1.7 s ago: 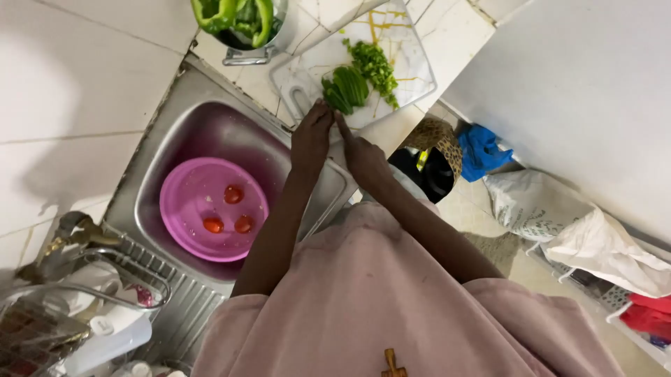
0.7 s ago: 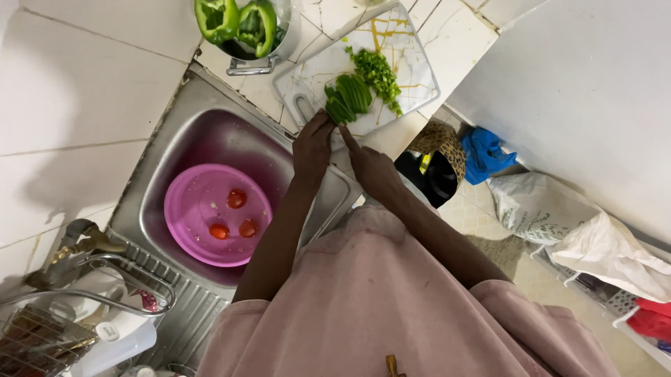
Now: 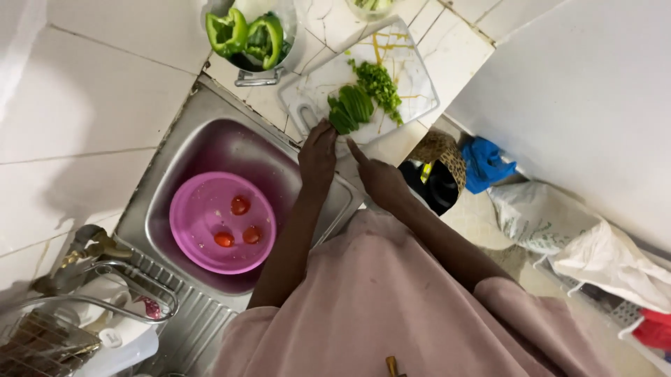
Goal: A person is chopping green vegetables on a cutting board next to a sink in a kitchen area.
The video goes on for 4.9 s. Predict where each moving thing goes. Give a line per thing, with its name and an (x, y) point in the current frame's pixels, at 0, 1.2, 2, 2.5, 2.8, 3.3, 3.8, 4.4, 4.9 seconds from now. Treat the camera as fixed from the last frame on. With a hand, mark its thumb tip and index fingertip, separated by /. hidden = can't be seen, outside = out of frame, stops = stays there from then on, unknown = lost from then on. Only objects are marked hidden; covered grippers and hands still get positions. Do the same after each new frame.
kitchen knife with blue handle: (344, 135) (385, 124) (376, 113) (377, 119) (389, 115) (373, 116) (363, 112) (375, 114) (354, 100)
left hand: (333, 134)/(331, 122) (361, 118)/(345, 86) (357, 116)/(354, 98) (352, 115)/(346, 99) (354, 117)/(350, 99) (354, 110)/(351, 100) (349, 107)/(340, 98) (354, 111)/(350, 97) (354, 106)/(346, 101)
right hand: (360, 170)/(347, 141) (402, 162)/(396, 135) (390, 147)/(380, 117) (398, 161)/(383, 130) (390, 143)/(386, 126) (382, 125)/(384, 148) (369, 117)/(373, 138) (387, 131)/(397, 150) (361, 110)/(371, 133)

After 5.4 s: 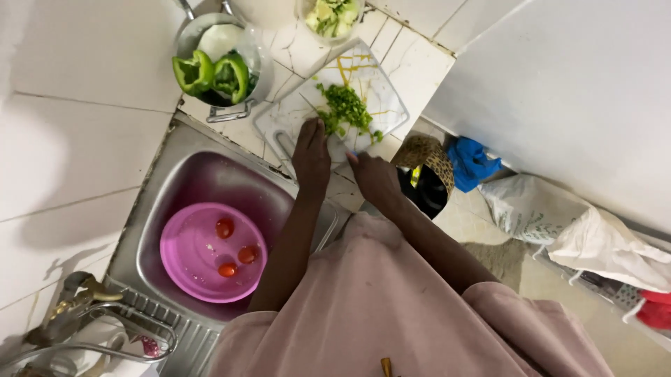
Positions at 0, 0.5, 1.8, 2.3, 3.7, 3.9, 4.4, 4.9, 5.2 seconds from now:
kitchen knife with blue handle: (335, 136) (343, 140) (347, 142) (338, 144) (337, 152) (328, 141) (323, 134) (334, 144) (341, 142)
left hand: (328, 135)/(319, 119) (327, 138)/(315, 124) (328, 138)/(323, 131) (326, 136)/(323, 135) (324, 137)/(316, 132) (324, 136)/(317, 133) stops
right hand: (347, 154)/(363, 170) (356, 151)/(368, 172) (360, 154)/(374, 170) (349, 157)/(363, 173) (350, 165)/(363, 184) (338, 154)/(354, 175) (331, 152)/(351, 168) (339, 151)/(354, 173) (356, 152)/(367, 172)

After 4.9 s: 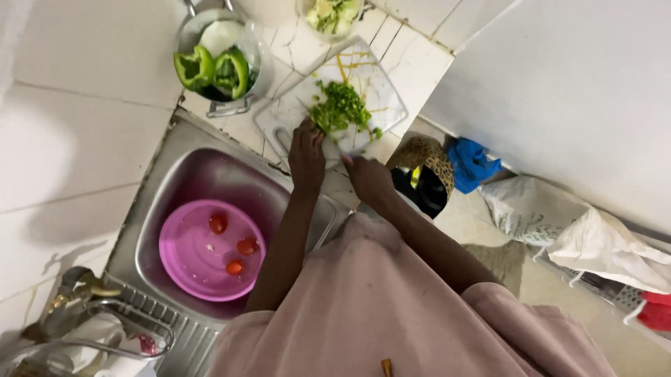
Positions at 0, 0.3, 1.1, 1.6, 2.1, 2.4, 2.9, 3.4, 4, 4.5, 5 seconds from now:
kitchen knife with blue handle: (332, 141) (339, 139) (326, 137) (330, 142) (348, 137) (342, 143) (333, 145) (327, 136) (326, 136) (339, 143) (334, 149)
right hand: (337, 148)/(352, 171) (355, 149)/(366, 170) (336, 149)/(351, 175) (338, 154)/(351, 180) (359, 150)/(368, 173) (355, 154)/(364, 179) (346, 155)/(358, 181) (336, 142)/(349, 175) (337, 150)/(347, 176) (351, 152)/(365, 176) (346, 163)/(358, 184)

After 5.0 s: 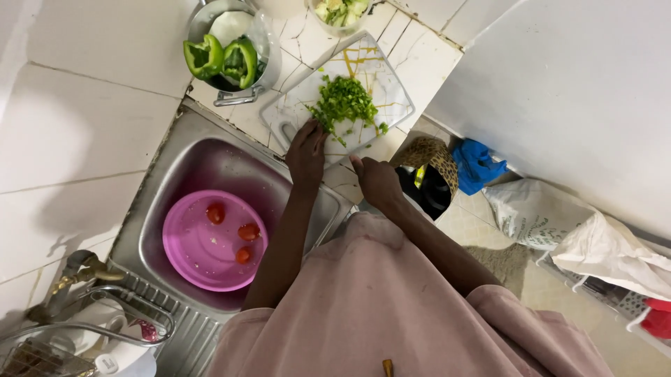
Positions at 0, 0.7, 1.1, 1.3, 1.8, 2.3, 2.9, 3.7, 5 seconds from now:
kitchen knife with blue handle: (340, 142) (331, 126) (350, 130) (344, 133) (341, 134) (336, 134) (348, 130) (334, 134) (340, 134)
right hand: (352, 157)/(363, 179) (343, 157)/(355, 181) (363, 141)/(375, 165) (359, 146)/(368, 172) (355, 147)/(366, 173) (346, 146)/(358, 172) (362, 146)/(372, 169) (344, 149)/(355, 175) (353, 148)/(365, 174)

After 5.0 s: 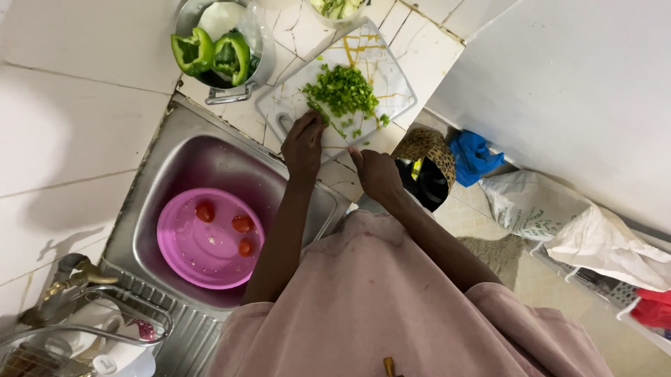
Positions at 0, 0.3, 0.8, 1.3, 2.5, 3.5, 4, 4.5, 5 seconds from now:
kitchen knife with blue handle: (338, 132) (326, 118) (328, 121) (338, 133) (339, 128) (330, 135) (342, 132) (339, 133) (323, 121)
right hand: (351, 147)/(363, 173) (335, 131)/(348, 158) (337, 136)/(351, 164) (351, 148)/(365, 173) (350, 145)/(368, 169) (340, 158)/(353, 180) (356, 147)/(373, 166) (352, 150)/(364, 176) (330, 136)/(344, 163)

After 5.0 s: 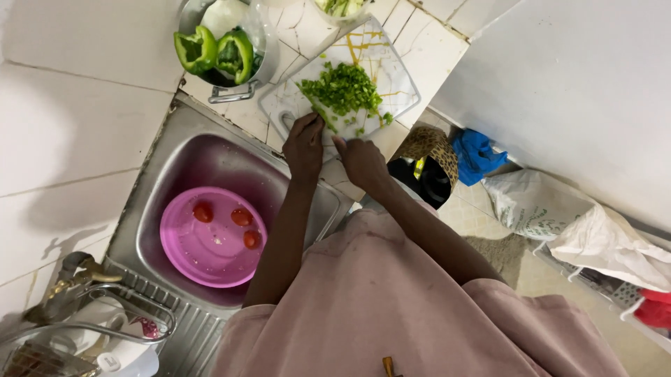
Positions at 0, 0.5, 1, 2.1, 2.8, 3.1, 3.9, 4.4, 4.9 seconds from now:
kitchen knife with blue handle: (326, 120) (344, 136) (335, 133) (340, 131) (323, 122) (333, 136) (336, 131) (336, 134) (342, 135)
right hand: (333, 136)/(348, 163) (350, 150)/(369, 171) (349, 147)/(362, 174) (351, 147)/(366, 170) (334, 140)/(349, 167) (342, 149)/(360, 170) (348, 147)/(364, 172) (347, 152)/(367, 176) (352, 148)/(368, 171)

